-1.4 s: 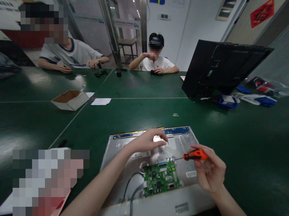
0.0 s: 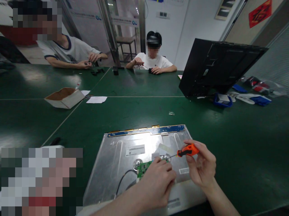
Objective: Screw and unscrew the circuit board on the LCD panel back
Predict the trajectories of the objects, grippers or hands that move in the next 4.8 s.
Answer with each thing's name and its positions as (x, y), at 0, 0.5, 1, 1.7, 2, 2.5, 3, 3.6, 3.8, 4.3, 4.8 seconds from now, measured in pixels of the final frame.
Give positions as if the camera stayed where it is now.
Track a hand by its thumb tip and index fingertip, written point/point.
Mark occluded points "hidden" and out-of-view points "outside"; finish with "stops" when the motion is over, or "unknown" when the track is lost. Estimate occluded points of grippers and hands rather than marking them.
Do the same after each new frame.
orange and black screwdriver: (184, 151) (190, 153) (193, 164) (188, 166) (187, 165) (188, 166) (187, 165) (187, 165) (187, 165) (187, 167) (186, 175)
left hand: (173, 185)/(172, 187) (173, 186)/(173, 185) (172, 186)/(173, 186) (174, 183)/(172, 183) (175, 189)/(172, 185) (173, 186)/(175, 186) (172, 189)/(174, 183) (169, 191)/(172, 184) (171, 187)/(172, 186) (169, 191)/(172, 187) (172, 186)/(173, 186)
right hand: (187, 155)/(196, 146) (194, 157)/(205, 144) (196, 163)/(200, 146) (191, 165)/(194, 149) (190, 165)/(195, 149) (191, 166)/(196, 151) (190, 165)/(194, 150) (191, 165)/(196, 151) (190, 165)/(195, 150) (190, 169)/(196, 155) (187, 175)/(193, 165)

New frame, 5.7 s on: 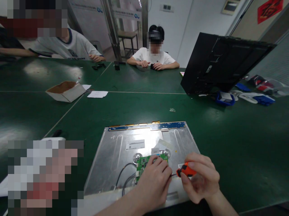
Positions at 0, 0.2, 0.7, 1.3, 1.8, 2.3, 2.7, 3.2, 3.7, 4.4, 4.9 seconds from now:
right hand: (185, 174)/(187, 168) (186, 174)/(188, 169) (184, 172)/(185, 171) (181, 176)/(181, 177) (187, 180)/(181, 173) (191, 179)/(181, 167) (183, 177)/(180, 170) (186, 173)/(181, 167) (189, 176)/(180, 163) (190, 175)/(180, 162) (186, 178)/(179, 163)

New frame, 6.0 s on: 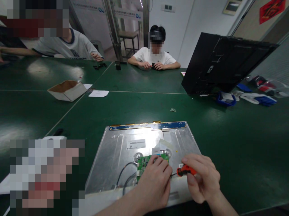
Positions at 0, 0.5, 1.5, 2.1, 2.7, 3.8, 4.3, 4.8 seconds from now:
right hand: (191, 174)/(183, 164) (192, 182)/(182, 169) (193, 181)/(182, 172) (191, 185)/(181, 168) (186, 184)/(179, 167) (180, 170)/(179, 163) (189, 173)/(180, 161) (189, 176)/(180, 162)

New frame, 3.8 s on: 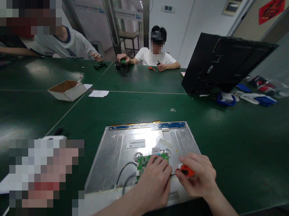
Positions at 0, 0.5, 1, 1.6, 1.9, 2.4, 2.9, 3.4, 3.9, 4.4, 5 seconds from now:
right hand: (179, 169)/(178, 162) (188, 173)/(180, 160) (188, 175)/(180, 161) (181, 171)/(179, 164) (189, 173)/(180, 160) (180, 171)/(179, 160) (187, 173)/(180, 160) (191, 174)/(179, 160) (189, 176)/(178, 161) (184, 177)/(177, 163) (178, 174)/(178, 162)

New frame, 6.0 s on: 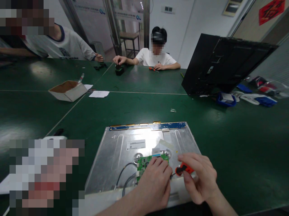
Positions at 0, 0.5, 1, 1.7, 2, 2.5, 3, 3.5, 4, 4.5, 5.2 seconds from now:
right hand: (187, 173)/(179, 161) (187, 177)/(179, 161) (176, 171)/(180, 164) (177, 174)/(178, 163) (186, 174)/(178, 160) (183, 179)/(179, 165) (177, 169)/(178, 165) (184, 171)/(179, 161) (174, 172)/(182, 166) (184, 177)/(179, 166) (179, 174)/(177, 167)

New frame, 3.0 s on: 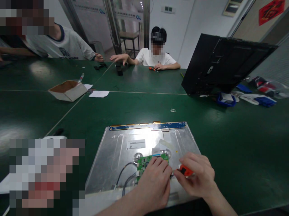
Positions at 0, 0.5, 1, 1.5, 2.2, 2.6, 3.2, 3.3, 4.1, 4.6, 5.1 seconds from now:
orange and black screwdriver: (182, 170) (181, 169) (182, 171) (180, 172) (180, 170) (178, 168) (181, 169) (179, 168) (179, 165) (181, 167) (177, 163)
right hand: (177, 168)/(178, 165) (184, 170)/(179, 160) (174, 172)/(182, 166) (184, 176)/(179, 166) (179, 173)/(177, 167) (181, 169)/(177, 163) (182, 172)/(183, 165) (184, 171)/(179, 165) (185, 170)/(179, 164) (181, 168)/(186, 161) (182, 167)/(178, 156)

